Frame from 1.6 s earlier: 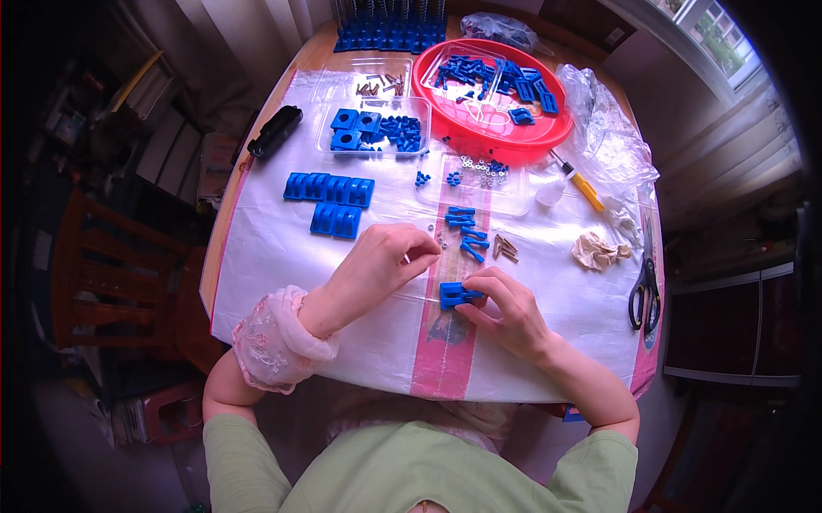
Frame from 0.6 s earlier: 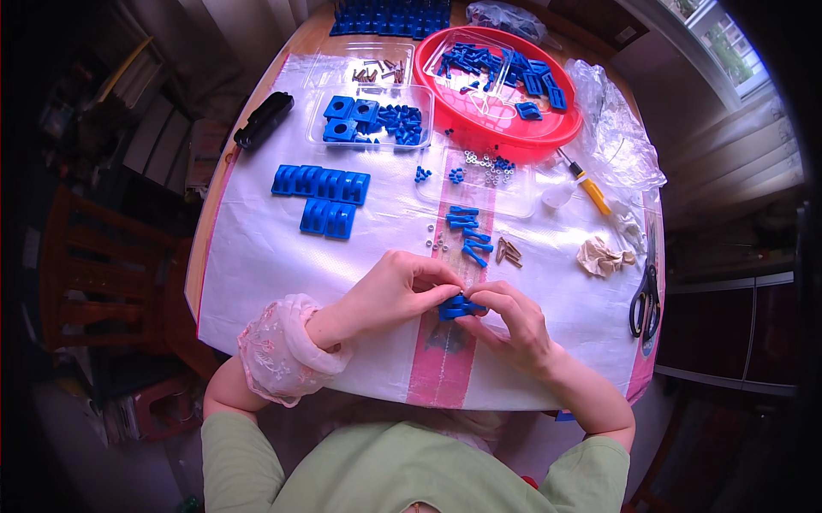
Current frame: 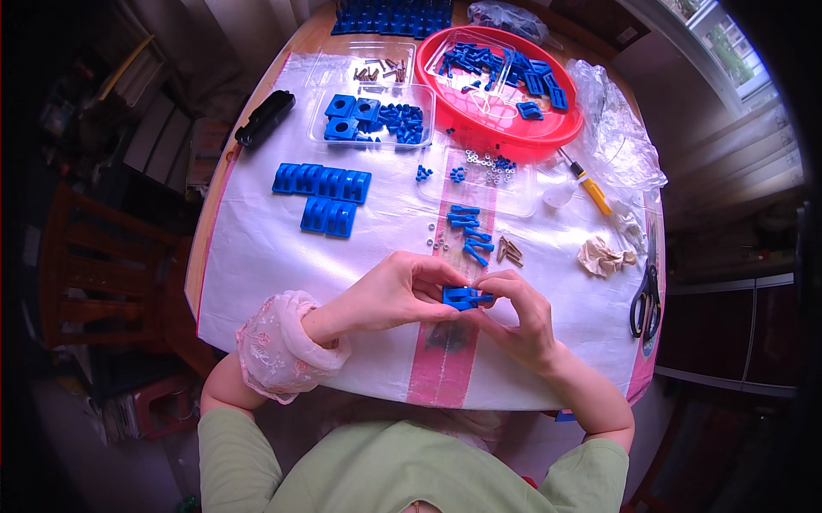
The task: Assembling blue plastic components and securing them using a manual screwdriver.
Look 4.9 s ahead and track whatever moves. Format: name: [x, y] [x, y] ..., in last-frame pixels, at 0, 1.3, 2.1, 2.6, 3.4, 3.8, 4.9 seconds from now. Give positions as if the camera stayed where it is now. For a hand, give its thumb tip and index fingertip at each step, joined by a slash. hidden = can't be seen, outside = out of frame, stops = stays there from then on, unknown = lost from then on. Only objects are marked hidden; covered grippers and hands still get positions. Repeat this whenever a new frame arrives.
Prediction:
blue plastic hinge assembly: [462, 298] [437, 240] [443, 239] [440, 233] [431, 221] [437, 227] [435, 228]
yellow-handled screwdriver: [587, 185] [587, 185] [586, 181] [664, 210] [511, 284] [498, 282] [492, 285]
left hand: [456, 311]/[471, 285] [437, 254]/[444, 226] [434, 249]/[444, 225] [435, 244]/[443, 221] [427, 238]/[427, 208] [431, 243]/[430, 215] [433, 246]/[429, 218]
right hand: [467, 313]/[480, 285] [641, 274]/[653, 273] [585, 187]/[593, 175] [665, 207]/[665, 200] [504, 296]/[517, 282] [494, 296]/[505, 285] [486, 301]/[500, 283]

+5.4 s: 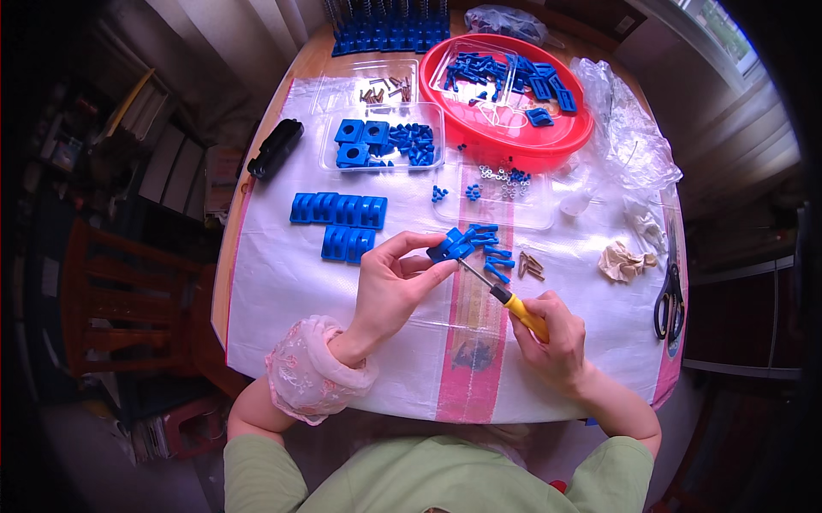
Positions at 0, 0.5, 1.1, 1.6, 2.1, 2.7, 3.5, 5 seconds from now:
right hand: [511, 319]/[524, 302] [504, 322]/[514, 293] [513, 314]/[518, 297] [513, 316]/[529, 301] [511, 315]/[518, 284] [515, 313]/[523, 294] stops

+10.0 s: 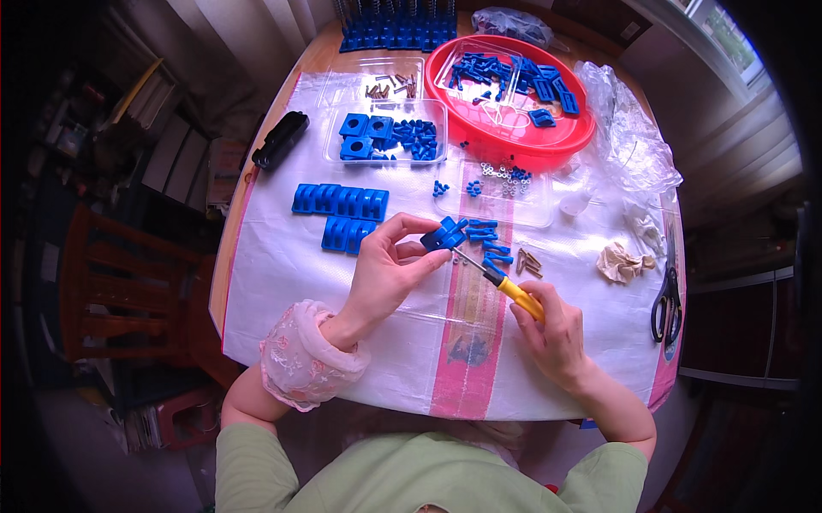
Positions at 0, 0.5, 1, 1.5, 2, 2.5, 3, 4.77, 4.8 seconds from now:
blue plastic hinge assembly: [443, 236] [444, 237] [450, 243] [449, 243] [451, 246] [452, 247] [451, 253] stops
yellow-handled screwdriver: [507, 286] [507, 288] [511, 289] [510, 290] [513, 292] [514, 294] [526, 281] [523, 296] [523, 294]
left hand: [447, 257]/[438, 226] [447, 258]/[439, 231] [437, 239]/[439, 231] [438, 241]/[439, 233] [440, 243]/[440, 235] [441, 247]/[442, 235] [448, 258]/[455, 224] [453, 268]/[459, 241] [453, 267]/[458, 242]
right hand: [513, 307]/[524, 288] [513, 309]/[527, 276] [513, 306]/[526, 289] [509, 312]/[521, 284] [515, 309]/[527, 289] [514, 310]/[523, 290] [532, 295]/[538, 272] [522, 309]/[528, 287] [522, 307]/[529, 285]

